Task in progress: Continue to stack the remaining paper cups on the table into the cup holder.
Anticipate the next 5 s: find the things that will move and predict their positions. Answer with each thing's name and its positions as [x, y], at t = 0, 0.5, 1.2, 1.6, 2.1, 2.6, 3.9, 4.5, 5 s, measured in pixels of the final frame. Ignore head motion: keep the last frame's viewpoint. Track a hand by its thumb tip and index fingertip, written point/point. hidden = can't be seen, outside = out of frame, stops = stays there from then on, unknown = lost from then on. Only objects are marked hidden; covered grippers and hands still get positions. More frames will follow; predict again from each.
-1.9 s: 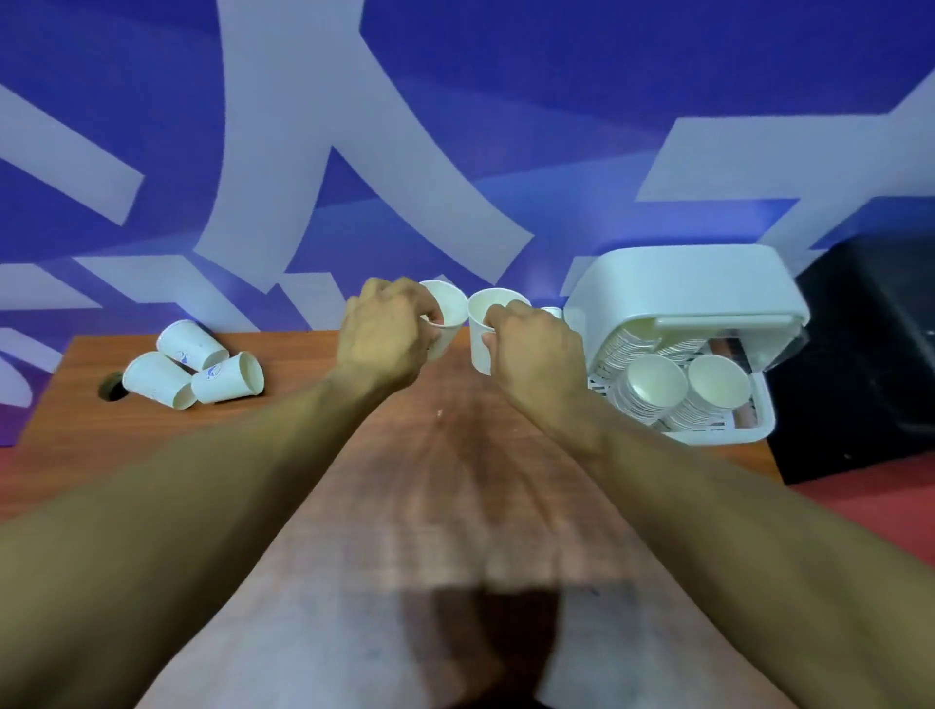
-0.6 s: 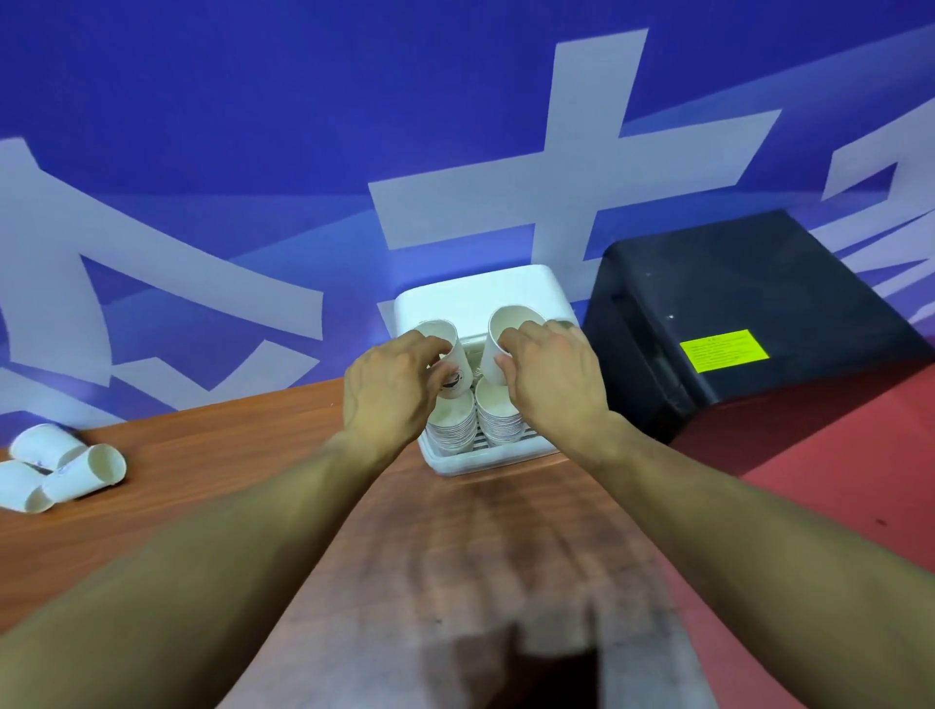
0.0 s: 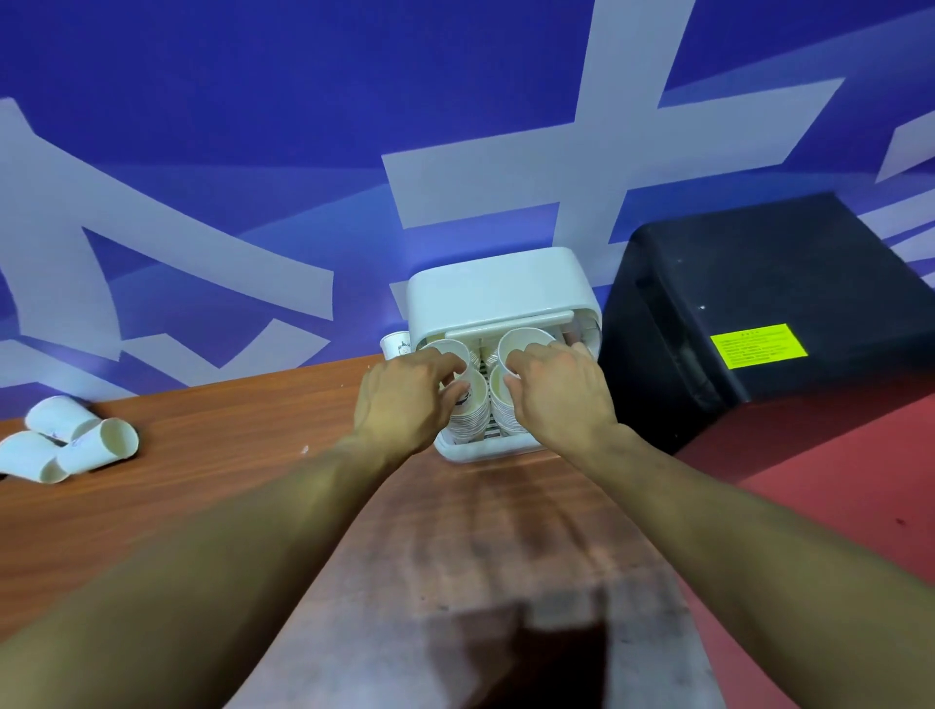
white paper cup: [453, 365] [455, 373] [458, 392] [461, 391] [459, 386] [466, 391] stops
white paper cup: [522, 358] [522, 364] [512, 381] stops
white paper cup with blue logo: [98, 446] [98, 446] [98, 446] [98, 446] [98, 446] [98, 446] hidden hidden [306, 409]
left hand: [465, 376]/[460, 370] [460, 379]/[454, 381] [474, 395]/[464, 399] [478, 399]/[473, 404] [478, 413]/[473, 408] [340, 469]/[336, 444] unknown
right hand: [516, 382]/[526, 386] [503, 378]/[525, 389] [491, 391]/[508, 405] [489, 392]/[506, 408] [487, 399]/[503, 405] [361, 461]/[364, 440] [194, 445]/[202, 425] [226, 426]/[235, 406] [352, 360]/[358, 342]

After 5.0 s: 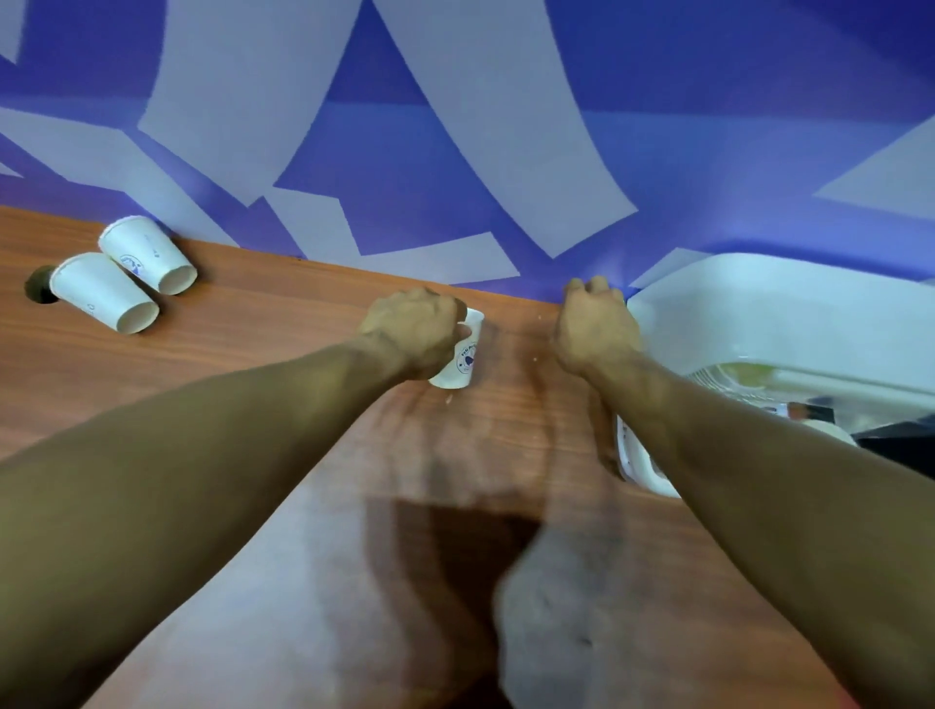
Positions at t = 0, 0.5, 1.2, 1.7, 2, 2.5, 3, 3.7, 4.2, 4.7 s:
white paper cup with blue logo: [459, 349] [471, 355] [546, 316] [810, 390] [822, 414] [746, 432] [723, 431] [760, 448] stops
white paper cup with black lettering: hidden hidden [636, 353] outside outside [833, 455] [800, 446] [853, 486] [845, 485] [845, 485]
left hand: [466, 317]/[444, 317] [478, 328]/[464, 339] [553, 338]/[542, 335] [934, 492]/[842, 473] outside/[856, 498] [800, 489]/[774, 503] [757, 477]/[763, 499] [806, 519]/[803, 478] [445, 560]/[432, 496] [39, 434]/[43, 399]
right hand: [570, 330]/[577, 303] [588, 335]/[589, 299] [646, 389]/[650, 372] outside outside [866, 494]/[839, 484] [811, 472]/[797, 473] [844, 524]/[849, 496] [520, 570]/[525, 514] [101, 439]/[112, 393]

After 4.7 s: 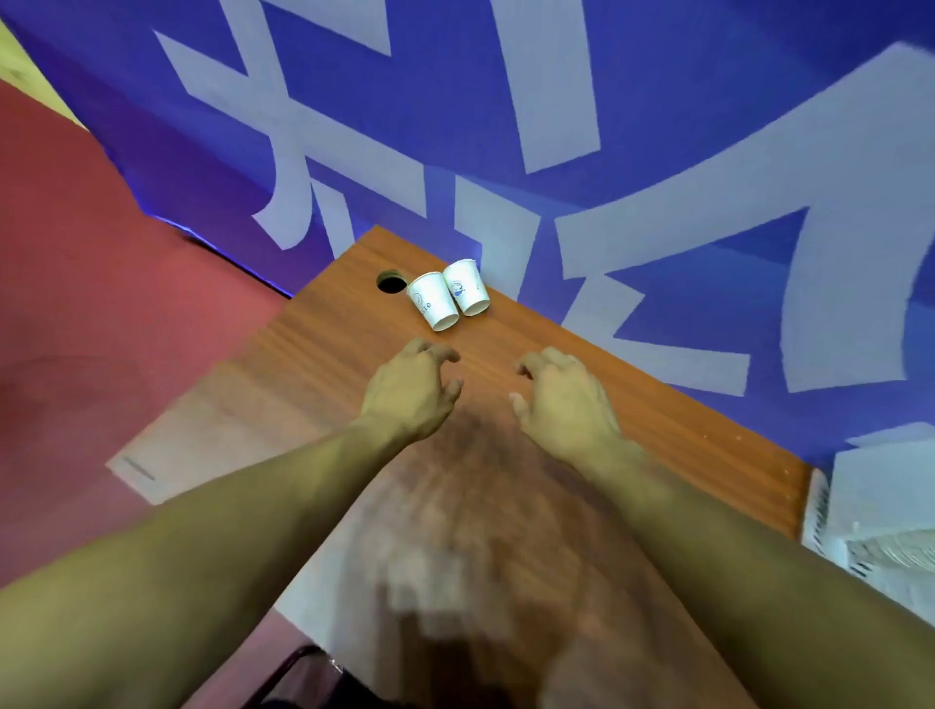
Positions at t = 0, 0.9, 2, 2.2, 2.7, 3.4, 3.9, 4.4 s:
white paper cup with dark print: [432, 301] [440, 304] [649, 375] [842, 429] outside outside outside outside
white paper cup with blue logo: [467, 287] [463, 287] [712, 392] [928, 456] outside outside outside outside
left hand: [459, 373]/[456, 353] [435, 309]/[421, 279] [661, 400]/[654, 399] [876, 468]/[850, 475] outside outside outside outside
right hand: [511, 390]/[517, 365] [469, 300]/[458, 250] [720, 416]/[712, 409] [921, 498]/[929, 503] outside outside outside outside

